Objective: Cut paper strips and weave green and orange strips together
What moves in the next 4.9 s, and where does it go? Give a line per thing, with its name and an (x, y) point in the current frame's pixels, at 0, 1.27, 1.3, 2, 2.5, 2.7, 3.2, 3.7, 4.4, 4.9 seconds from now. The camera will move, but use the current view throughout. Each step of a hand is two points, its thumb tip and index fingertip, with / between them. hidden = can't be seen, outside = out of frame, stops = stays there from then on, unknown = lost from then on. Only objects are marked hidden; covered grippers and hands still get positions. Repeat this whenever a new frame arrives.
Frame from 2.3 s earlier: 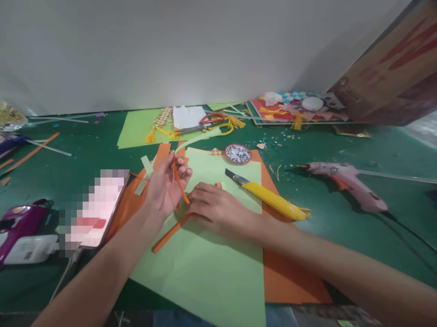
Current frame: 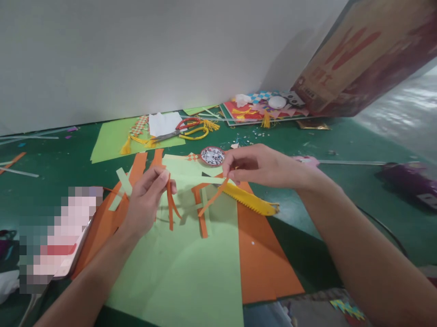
woven bunch of green and orange paper strips: (170, 180) (184, 192) (185, 193) (192, 197) (188, 195) (188, 194) (184, 192) stops
folded orange paper strip: (215, 195) (197, 204) (197, 205) (194, 218) (185, 212) (182, 215) stops
left hand: (169, 172)/(167, 185) (183, 182)/(183, 198) (183, 183)/(184, 198) (190, 191)/(189, 204) (186, 187)/(185, 200) (188, 187)/(186, 199) (183, 185)/(182, 198) stops
right hand: (228, 176)/(227, 178) (214, 184)/(214, 186) (212, 185)/(211, 187) (203, 186)/(196, 181) (195, 186)/(195, 187) (194, 187)/(189, 183) (194, 190)/(186, 184) (191, 191)/(182, 187) stops

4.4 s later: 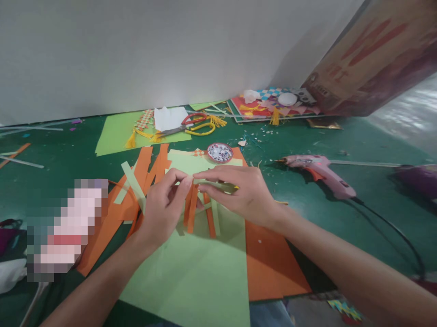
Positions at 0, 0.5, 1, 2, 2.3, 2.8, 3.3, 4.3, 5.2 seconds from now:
left hand: (193, 177)/(190, 191) (191, 176)/(190, 191) (191, 176)/(189, 191) (194, 184)/(196, 197) (195, 183)/(197, 198) (196, 183)/(197, 195) (196, 182)/(195, 198) (182, 170)/(186, 184) (193, 174)/(194, 187)
right hand: (200, 185)/(191, 181) (200, 185)/(191, 179) (199, 186)/(192, 182) (202, 182)/(206, 194) (201, 182)/(206, 194) (200, 183)/(204, 195) (199, 185)/(205, 194) (188, 194)/(195, 194) (190, 198)/(193, 198)

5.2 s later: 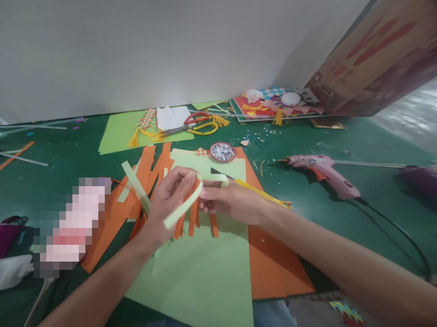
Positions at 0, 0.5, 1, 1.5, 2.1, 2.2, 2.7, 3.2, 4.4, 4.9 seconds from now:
woven bunch of green and orange paper strips: (196, 185) (173, 168) (147, 157) (115, 151) (160, 164) (160, 164) (145, 160) (174, 176) (171, 173) (172, 173)
folded orange paper strip: (214, 223) (214, 223) (214, 223) (214, 223) (214, 223) (214, 223) (210, 223) (209, 201) (240, 144) (223, 172)
folded light green paper strip: hidden (210, 203) (210, 203) (194, 211) (196, 209) (184, 210) (187, 213) stops
left hand: (198, 172)/(199, 185) (170, 159)/(174, 168) (150, 158)/(149, 154) (120, 146)/(116, 146) (165, 161)/(162, 168) (163, 160)/(161, 167) (150, 153)/(148, 159) (172, 162)/(177, 174) (165, 163)/(170, 172) (167, 165)/(171, 173)
right hand: (195, 195)/(198, 196) (208, 188)/(205, 186) (219, 200)/(221, 207) (210, 207)/(216, 209) (200, 208)/(203, 209) (194, 212)/(195, 210) (217, 220)/(213, 229) (219, 203)/(217, 211) (241, 140)/(256, 153) (217, 164)/(234, 177)

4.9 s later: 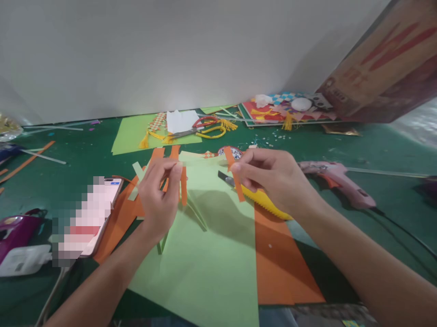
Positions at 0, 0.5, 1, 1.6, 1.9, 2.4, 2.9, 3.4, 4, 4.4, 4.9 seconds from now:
woven bunch of green and orange paper strips: (184, 173) (183, 173) (188, 175) (192, 178) (193, 179) (194, 180) (195, 180) (200, 185) (203, 187) stops
folded orange paper strip: (234, 173) (213, 175) (211, 187) (212, 191) (209, 191) (207, 193) (208, 195) (206, 200) (205, 202) (204, 201) (202, 204)
left hand: (179, 165)/(183, 173) (178, 163)/(183, 171) (185, 168)/(189, 177) (188, 172)/(193, 182) (189, 172)/(193, 182) (189, 173)/(194, 183) (190, 174)/(195, 185) (195, 178)/(199, 187) (196, 179)/(201, 188) stops
right hand: (228, 166)/(244, 179) (211, 180)/(211, 177) (206, 186)/(213, 196) (210, 184)/(214, 197) (208, 188)/(217, 200) (204, 188)/(205, 201) (204, 187)/(209, 202) (204, 190)/(213, 207) (201, 192)/(218, 209) (200, 190)/(221, 211) (198, 191)/(221, 211)

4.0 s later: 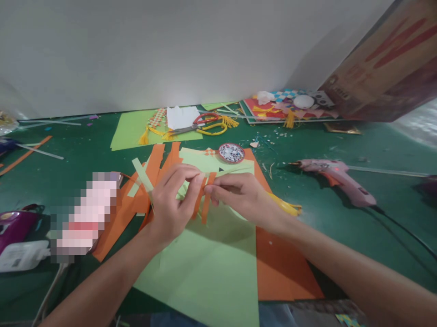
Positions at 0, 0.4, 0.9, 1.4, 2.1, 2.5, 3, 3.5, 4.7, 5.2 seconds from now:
woven bunch of green and orange paper strips: (204, 183) (204, 183) (205, 183) (204, 178) (212, 183) (211, 183) (210, 183) (213, 184) stops
left hand: (198, 175)/(203, 184) (198, 174)/(203, 184) (198, 176)/(204, 185) (196, 174)/(202, 181) (204, 179)/(212, 186) (221, 188)/(215, 191) (218, 187)/(209, 197) (207, 179)/(212, 186) (208, 179)/(211, 186) (211, 183)/(212, 183)
right hand: (203, 188)/(219, 205) (202, 186)/(223, 208) (200, 187)/(222, 208) (243, 182)/(245, 195) (222, 178)/(218, 188) (224, 175)/(223, 188) (223, 176)/(223, 188) (225, 178)/(225, 189) stops

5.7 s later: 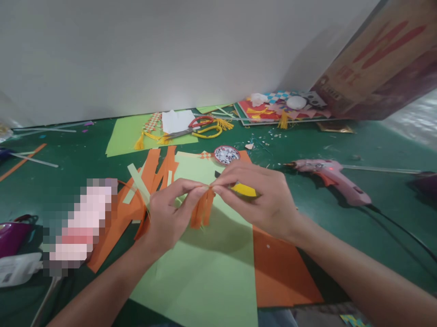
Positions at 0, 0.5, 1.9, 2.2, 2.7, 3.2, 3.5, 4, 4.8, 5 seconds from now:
woven bunch of green and orange paper strips: (207, 193) (208, 194) (209, 194) (213, 182) (207, 174) (215, 174) (219, 174) (203, 167) (191, 168) (213, 198)
folded light green paper strip: hidden hidden hidden hidden hidden hidden hidden hidden (227, 164) (237, 140)
left hand: (203, 186)/(205, 196) (205, 185)/(208, 194) (208, 190)/(209, 198) (197, 181)/(198, 189) (203, 179)/(206, 197) (207, 182)/(210, 203) (209, 185)/(208, 205) (190, 171)/(197, 187) (183, 169)/(185, 187) (206, 191)/(195, 212)
right hand: (218, 185)/(215, 194) (218, 187)/(204, 190) (216, 186)/(218, 195) (225, 179)/(226, 195) (207, 194)/(211, 194) (210, 178)/(223, 193) (213, 177)/(224, 193) (210, 178)/(211, 182) (226, 174)/(227, 181) (247, 149)/(253, 158)

